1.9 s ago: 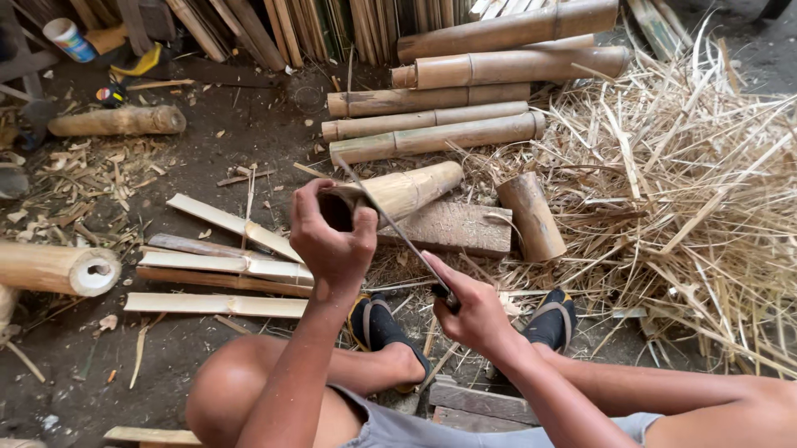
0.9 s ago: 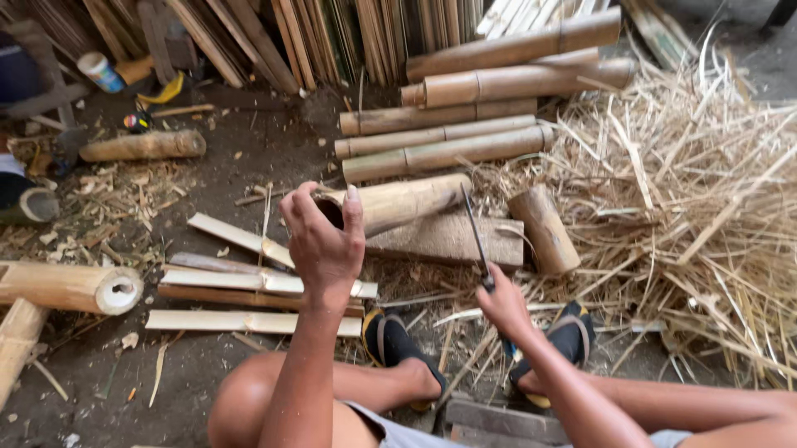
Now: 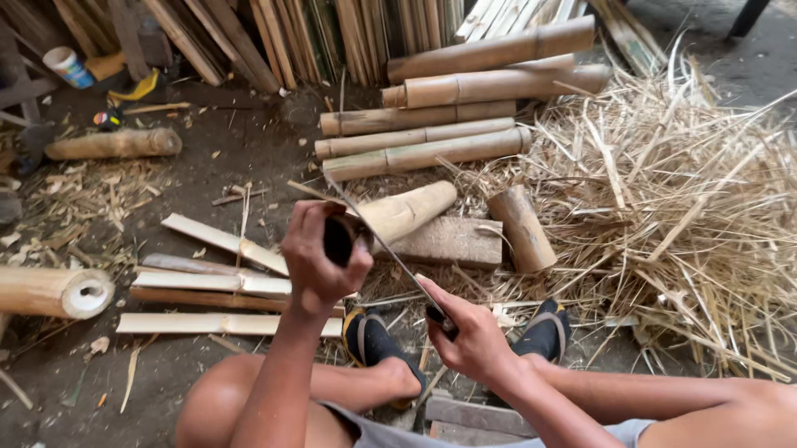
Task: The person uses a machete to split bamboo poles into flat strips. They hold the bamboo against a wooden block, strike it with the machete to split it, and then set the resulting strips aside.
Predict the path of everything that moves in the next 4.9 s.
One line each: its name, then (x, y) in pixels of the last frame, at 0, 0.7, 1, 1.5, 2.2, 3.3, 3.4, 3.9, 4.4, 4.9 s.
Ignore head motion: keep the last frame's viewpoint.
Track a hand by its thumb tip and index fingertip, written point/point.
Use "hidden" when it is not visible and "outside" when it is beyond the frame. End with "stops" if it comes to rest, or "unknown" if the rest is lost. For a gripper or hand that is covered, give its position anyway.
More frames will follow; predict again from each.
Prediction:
thick hollow bamboo pole: (394, 215) (377, 202) (382, 207) (374, 196) (392, 214) (409, 189) (409, 176) (328, 137) (323, 124) (308, 160)
machete: (391, 254) (411, 215) (436, 217) (447, 226) (400, 265) (462, 219) (461, 215) (468, 230) (458, 244) (460, 235)
left hand: (357, 229)/(337, 202) (340, 211)/(316, 195) (343, 208)/(321, 190) (331, 184)/(295, 188) (356, 223)/(327, 201) (395, 171)/(343, 141) (407, 173)/(325, 133) (349, 146)/(274, 125) (366, 128)/(307, 107) (342, 160)/(271, 159)
right hand: (433, 307)/(420, 262) (440, 295)/(433, 252) (455, 284)/(454, 246) (466, 280)/(466, 243) (431, 309)/(420, 264) (475, 276)/(475, 242) (473, 271)/(477, 241) (470, 285)/(476, 260) (465, 290)/(473, 256) (465, 286)/(463, 248)

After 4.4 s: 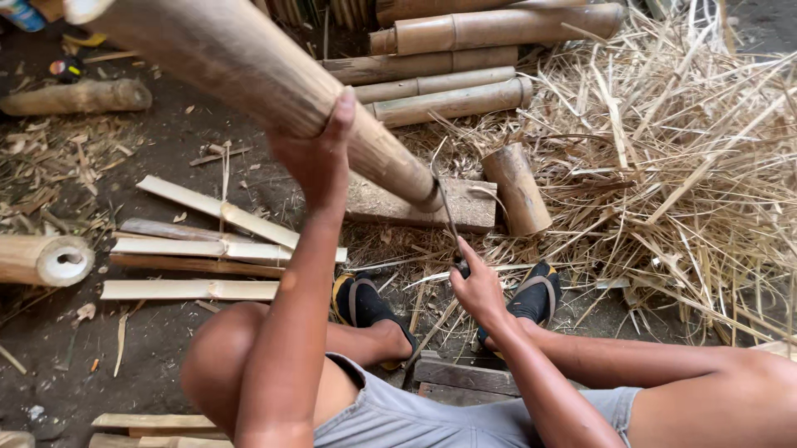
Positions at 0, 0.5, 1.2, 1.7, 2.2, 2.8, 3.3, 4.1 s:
thick hollow bamboo pole: (299, 97) (285, 138) (281, 139) (289, 133) (288, 132) (297, 108) (260, 157) (252, 162)
machete: (450, 221) (451, 212) (410, 208) (425, 213) (454, 212) (460, 221) (443, 233) (450, 237)
left hand: (347, 101)/(280, 78) (321, 137)/(244, 137) (311, 136)/(242, 143) (324, 126)/(240, 137) (329, 127)/(243, 147) (343, 141)/(288, 107) (286, 140)/(232, 150) (271, 145)/(221, 161)
right hand: (458, 269)/(465, 234) (457, 264)/(455, 226) (436, 270)/(435, 230) (450, 267)/(447, 231) (453, 268)/(457, 239) (467, 275)/(471, 240) (456, 283)/(453, 247) (464, 291)/(463, 257)

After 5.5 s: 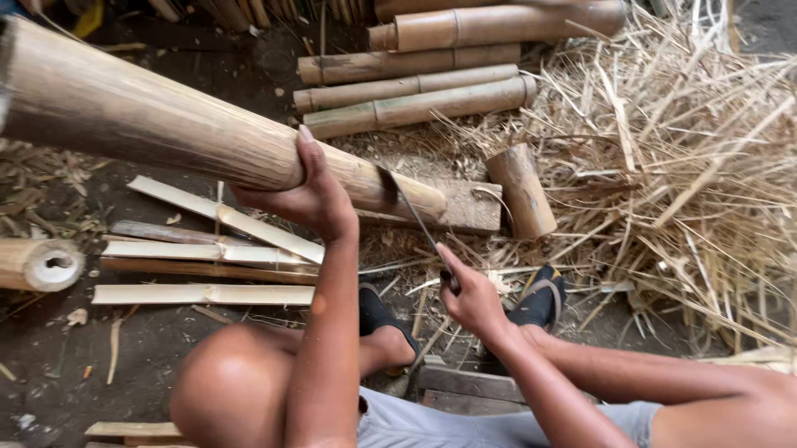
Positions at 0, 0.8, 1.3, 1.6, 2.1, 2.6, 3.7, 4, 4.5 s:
thick hollow bamboo pole: (255, 149) (261, 144) (278, 110) (265, 131) (260, 147) (252, 142) (266, 155) (258, 149) (255, 151)
machete: (418, 221) (434, 212) (471, 222) (393, 211) (414, 219) (452, 206) (418, 221) (427, 219) (456, 219)
left hand: (306, 139)/(231, 172) (305, 137)/(235, 180) (314, 150)/(259, 109) (313, 142)/(237, 137) (302, 153)/(240, 154) (293, 141)/(224, 160) (313, 149)/(238, 174) stops
right hand: (452, 274)/(448, 234) (457, 270)/(459, 236) (473, 272)/(481, 235) (434, 279)/(430, 237) (452, 274)/(448, 231) (460, 280)/(462, 240) (451, 276)/(452, 234) (457, 278)/(458, 238) (459, 283)/(463, 249)

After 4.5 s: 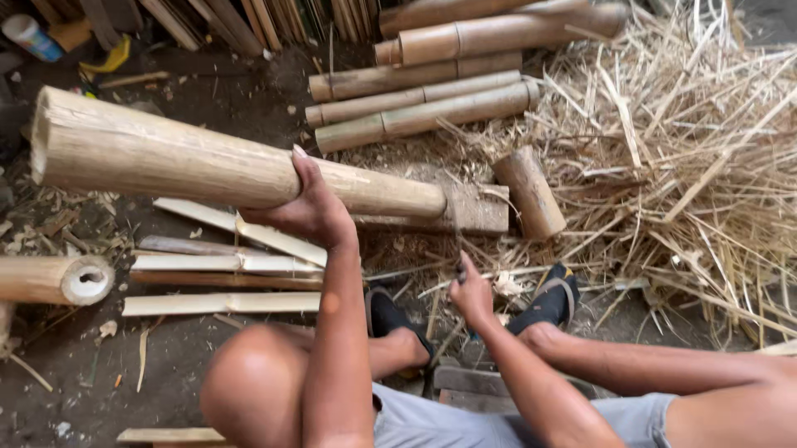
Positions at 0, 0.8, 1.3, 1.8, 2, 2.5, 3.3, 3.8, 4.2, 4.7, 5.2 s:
thick hollow bamboo pole: (255, 174) (258, 177) (254, 168) (261, 190) (260, 181) (261, 193) (252, 170) (252, 175) (250, 179) (253, 170) (252, 181)
machete: (456, 230) (438, 228) (460, 220) (459, 233) (437, 233) (458, 230) (403, 224) (411, 232) (422, 238) (453, 216) (437, 235)
left hand: (297, 164)/(239, 201) (280, 183)/(269, 175) (282, 174)/(247, 182) (287, 173)/(238, 179) (285, 166)/(227, 193) (291, 164)/(227, 197) (288, 172)/(241, 164) (277, 172)/(241, 177) (274, 167)/(227, 179) (288, 161)/(210, 200) (283, 167)/(220, 191)
right hand: (461, 293)/(464, 259) (455, 283)/(450, 241) (470, 282)/(470, 244) (459, 281)/(462, 246) (456, 285)/(460, 246) (462, 281)/(465, 247) (439, 281)/(436, 238) (451, 286)/(446, 244) (457, 283)/(456, 244) (458, 288)/(464, 253) (463, 293)/(464, 252)

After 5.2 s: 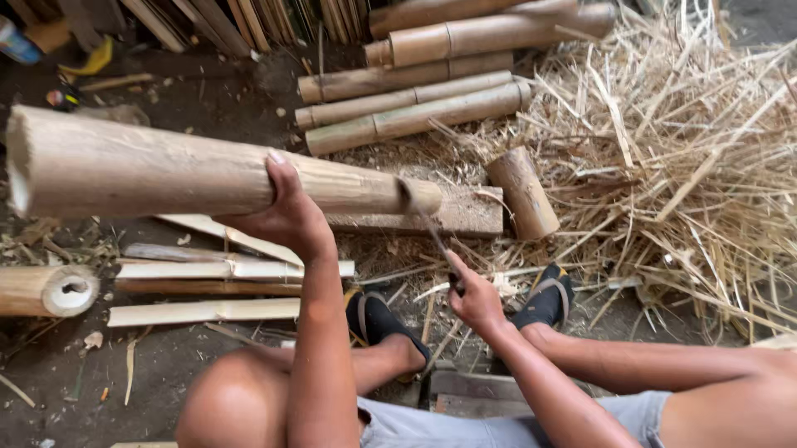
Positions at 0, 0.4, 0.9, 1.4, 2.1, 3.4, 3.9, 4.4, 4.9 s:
thick hollow bamboo pole: (243, 179) (256, 153) (240, 185) (233, 181) (259, 166) (390, 164) (394, 170) (401, 169) (407, 177)
machete: (431, 231) (459, 231) (441, 232) (423, 235) (461, 228) (447, 158) (426, 162) (410, 172) (407, 184)
left hand: (274, 164)/(210, 190) (285, 190)/(239, 159) (269, 178)/(205, 203) (262, 178)/(204, 208) (296, 160)/(232, 175) (404, 175)/(380, 145) (414, 191)/(373, 145) (410, 200)/(380, 140) (410, 207)/(393, 144)
right hand: (458, 289)/(458, 249) (472, 288)/(472, 254) (451, 294)/(454, 255) (455, 297)/(454, 260) (467, 283)/(471, 252) (471, 292)/(477, 260) (463, 305)/(485, 291) (451, 274)/(473, 266) (460, 292)/(476, 278)

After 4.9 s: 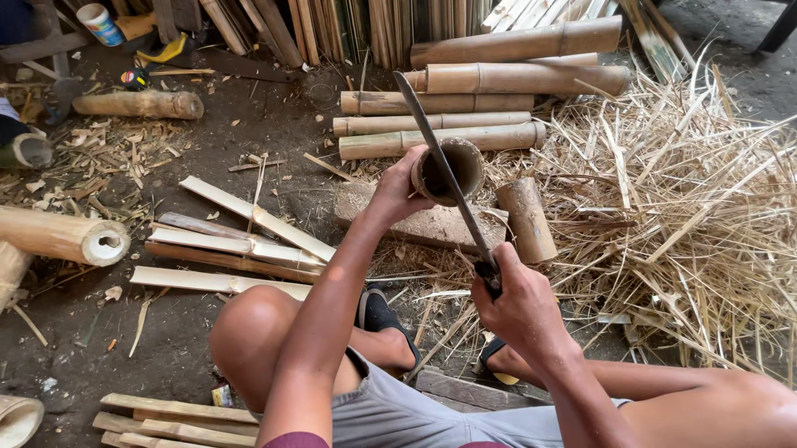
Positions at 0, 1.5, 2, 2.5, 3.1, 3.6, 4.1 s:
thick hollow bamboo pole: (442, 178) (448, 178) (450, 177) (456, 166) (501, 98) (539, 71) (540, 58)
machete: (447, 174) (453, 173) (455, 170) (465, 170) (520, 101) (549, 69) (524, 68)
short stubby log mallet: (527, 220) (527, 220) (527, 220) (527, 220) (527, 220) (516, 207) (541, 191)
left hand: (439, 205)/(436, 147) (446, 202)/(447, 152) (443, 206)/(443, 150) (394, 31)/(392, 37) (539, 104)/(498, 67) (560, 123)/(541, 144) (524, 111)/(499, 141)
right hand: (477, 277)/(493, 266) (480, 280)/(498, 272) (480, 279)/(501, 270) (488, 274)/(504, 268) (518, 161)/(511, 163) (516, 235)/(534, 219) (546, 203)/(537, 214)

